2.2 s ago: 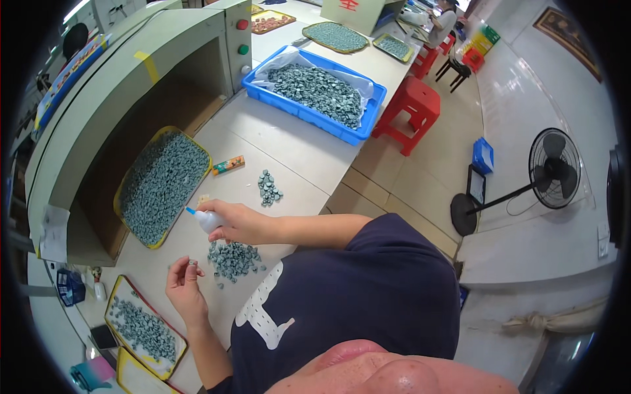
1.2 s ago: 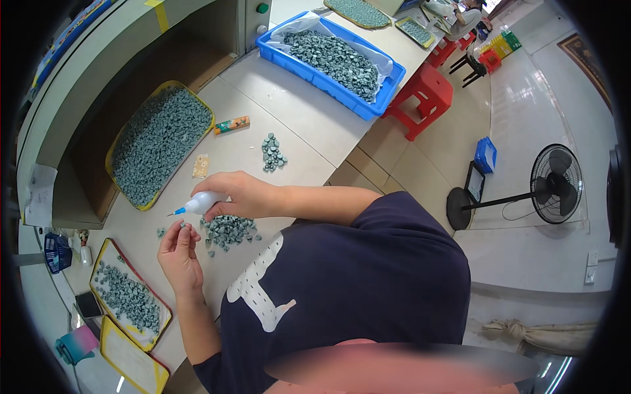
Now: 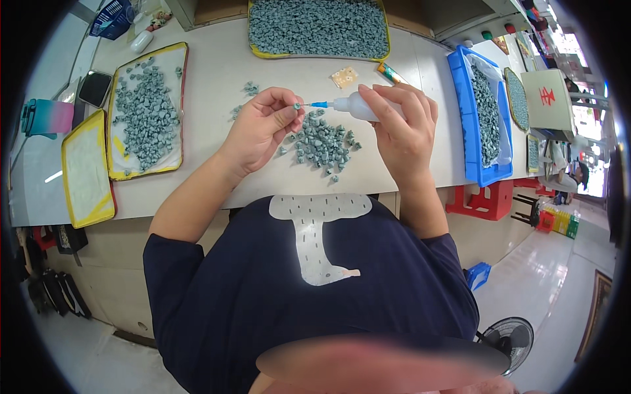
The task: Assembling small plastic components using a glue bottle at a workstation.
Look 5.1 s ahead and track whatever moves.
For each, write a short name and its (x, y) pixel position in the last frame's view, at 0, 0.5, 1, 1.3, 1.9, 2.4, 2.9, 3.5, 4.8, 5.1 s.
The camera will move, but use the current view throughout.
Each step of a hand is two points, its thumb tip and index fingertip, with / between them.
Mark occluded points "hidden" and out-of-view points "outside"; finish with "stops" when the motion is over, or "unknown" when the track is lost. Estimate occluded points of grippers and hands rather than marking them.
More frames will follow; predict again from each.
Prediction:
white glue bottle with blue nozzle: (363, 105) (359, 106) (374, 86) (339, 99) (333, 100) stops
tiny grey-green plastic insert: (297, 105) (296, 107) (295, 109) (281, 111) (294, 124) (300, 134) (282, 124) stops
small grey-green plastic shell: hidden hidden hidden hidden hidden (332, 117) (288, 120) stops
right hand: (374, 112)/(364, 91) (373, 112)/(355, 90) (360, 93)/(370, 74) (332, 107)/(342, 87) (394, 126)/(391, 121) (335, 122)/(334, 109) (293, 127)/(290, 117) stops

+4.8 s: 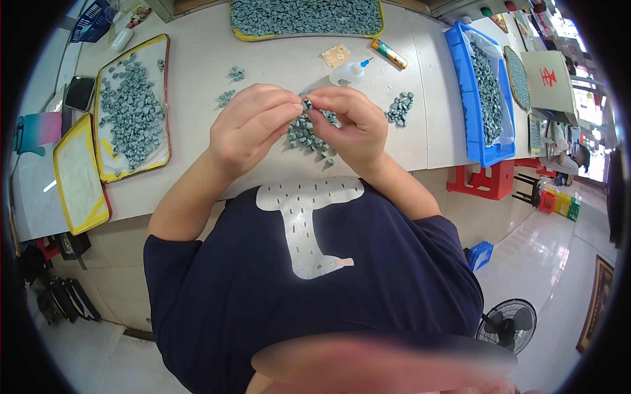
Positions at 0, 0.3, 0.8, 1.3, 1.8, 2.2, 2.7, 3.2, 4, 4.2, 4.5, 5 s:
white glue bottle with blue nozzle: (347, 73) (347, 73) (347, 73) (344, 72) (360, 76) (365, 76) (353, 81) (347, 81) (338, 80) (351, 70) (337, 69) (329, 68)
left hand: (292, 115)/(297, 103) (290, 118)/(296, 106) (294, 128)/(298, 115) (238, 80)/(241, 73) (240, 80)/(243, 75) (267, 79)/(273, 77) (265, 81)/(275, 75) (264, 81)/(272, 77) (266, 87)/(271, 83) (266, 85)/(271, 83) (271, 86)/(277, 83) unknown
right hand: (310, 114)/(313, 101) (310, 108)/(312, 99) (328, 116)/(327, 107) (338, 79)/(347, 61) (349, 79)/(356, 67) (349, 82)/(361, 57) (342, 95)/(347, 66) (346, 89)/(345, 65) (354, 81)/(335, 63) (356, 76)/(345, 55) (335, 76)/(345, 51) (367, 79)/(372, 50)

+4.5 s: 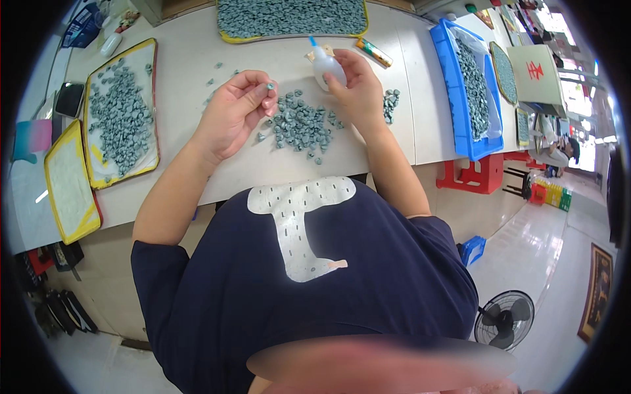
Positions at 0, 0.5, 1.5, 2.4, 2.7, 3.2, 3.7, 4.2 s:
tiny grey-green plastic insert: (269, 86) (268, 89) (266, 96) (267, 96) (266, 92) (261, 96) (270, 102) hidden
small grey-green plastic shell: hidden hidden (298, 87) (282, 93) (271, 90) (265, 94) (273, 102) hidden
right hand: (327, 77)/(337, 52) (359, 79)/(364, 50) (304, 93)/(296, 79) (287, 104)/(282, 92) (279, 98)/(275, 85) (270, 98)/(269, 92) (278, 108)/(273, 94) (362, 75)/(370, 54)

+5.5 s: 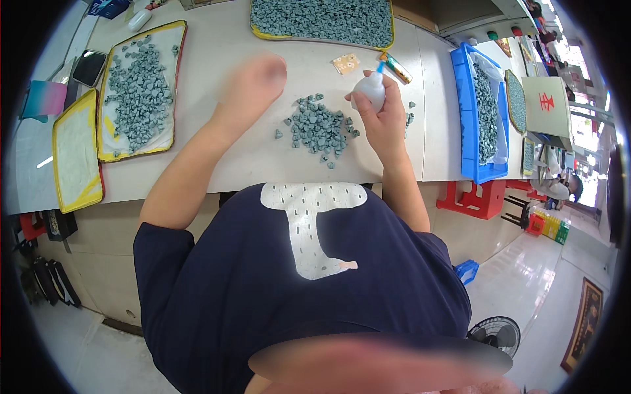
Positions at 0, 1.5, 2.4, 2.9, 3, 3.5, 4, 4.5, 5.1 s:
white glue bottle with blue nozzle: (369, 92) (358, 94) (357, 87) (353, 84) stops
small grey-green plastic shell: hidden hidden hidden (409, 100) (410, 96) (324, 96) (309, 95) (293, 97) (306, 99)
left hand: (280, 79)/(281, 70) (295, 93)/(300, 68) (303, 95)/(300, 70) (299, 97)/(298, 72) (298, 97)/(296, 72) (300, 104)/(301, 78) (294, 104)/(298, 77) (284, 103)/(290, 77) (290, 104)/(293, 89)
right hand: (355, 94)/(364, 77) (363, 99)/(358, 82) (355, 96)/(364, 72) (412, 102)/(412, 95) (411, 97)/(411, 90) (332, 100)/(332, 90) (314, 103)/(315, 92) (298, 109)/(297, 101) (309, 103)/(313, 100)

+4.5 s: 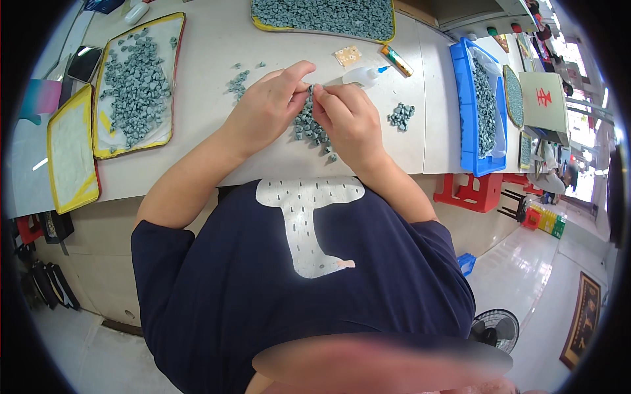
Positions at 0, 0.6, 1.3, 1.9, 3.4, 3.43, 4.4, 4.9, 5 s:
white glue bottle with blue nozzle: (360, 77) (360, 77) (360, 77) (360, 78) (372, 85) (372, 84) (355, 85) (356, 84) (363, 81)
tiny grey-green plastic insert: (310, 89) (324, 92) (321, 98) hidden hidden hidden hidden hidden hidden
small grey-green plastic shell: (313, 89) (328, 91) (324, 98) hidden hidden hidden hidden hidden hidden
left hand: (302, 94)/(312, 68) (311, 96)/(317, 80) (311, 104)/(313, 95) (261, 74)/(270, 66) (296, 69)/(297, 73) (296, 69)/(298, 74) (291, 71)/(300, 82) stops
right hand: (317, 101)/(317, 93) (328, 95)/(335, 93) (335, 104)/(336, 101) (357, 81)/(366, 66) (359, 89)/(369, 73) (359, 90)/(370, 73) (359, 94)/(356, 71) (363, 92)/(359, 69) (364, 90)/(365, 68)

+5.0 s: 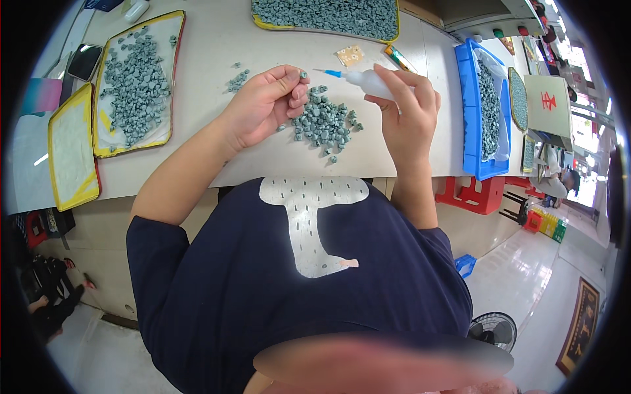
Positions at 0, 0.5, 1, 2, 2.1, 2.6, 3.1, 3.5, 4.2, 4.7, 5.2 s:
white glue bottle with blue nozzle: (373, 83) (369, 77) (358, 75) (358, 75) (358, 75) (358, 75) (358, 75) (358, 75) (358, 75) (358, 80) (369, 88)
tiny grey-green plastic insert: (304, 74) (321, 83) (325, 95) (320, 92) (319, 92) (319, 93) (319, 94) (318, 94) hidden hidden hidden
small grey-green plastic shell: hidden hidden (401, 104) (328, 89) (329, 89) (323, 93) (323, 94) (320, 93) hidden hidden hidden
left hand: (298, 70)/(303, 83) (315, 79)/(319, 90) (317, 93)/(322, 96) (310, 93)/(318, 91) (307, 93)/(316, 90) (309, 98)/(312, 92) (307, 96)/(313, 88) (301, 100)/(312, 91) (253, 64)/(248, 63) (282, 71)/(281, 68) (286, 67)/(294, 77)
right hand: (372, 92)/(374, 70) (358, 85)/(373, 61) (405, 103)/(405, 97) (332, 100)/(332, 88) (332, 99)/(333, 87) (329, 98)/(331, 92) (321, 105)/(323, 94) (323, 103)/(324, 90) (362, 98)/(369, 95) (343, 88)/(355, 70) (352, 101)/(366, 70)

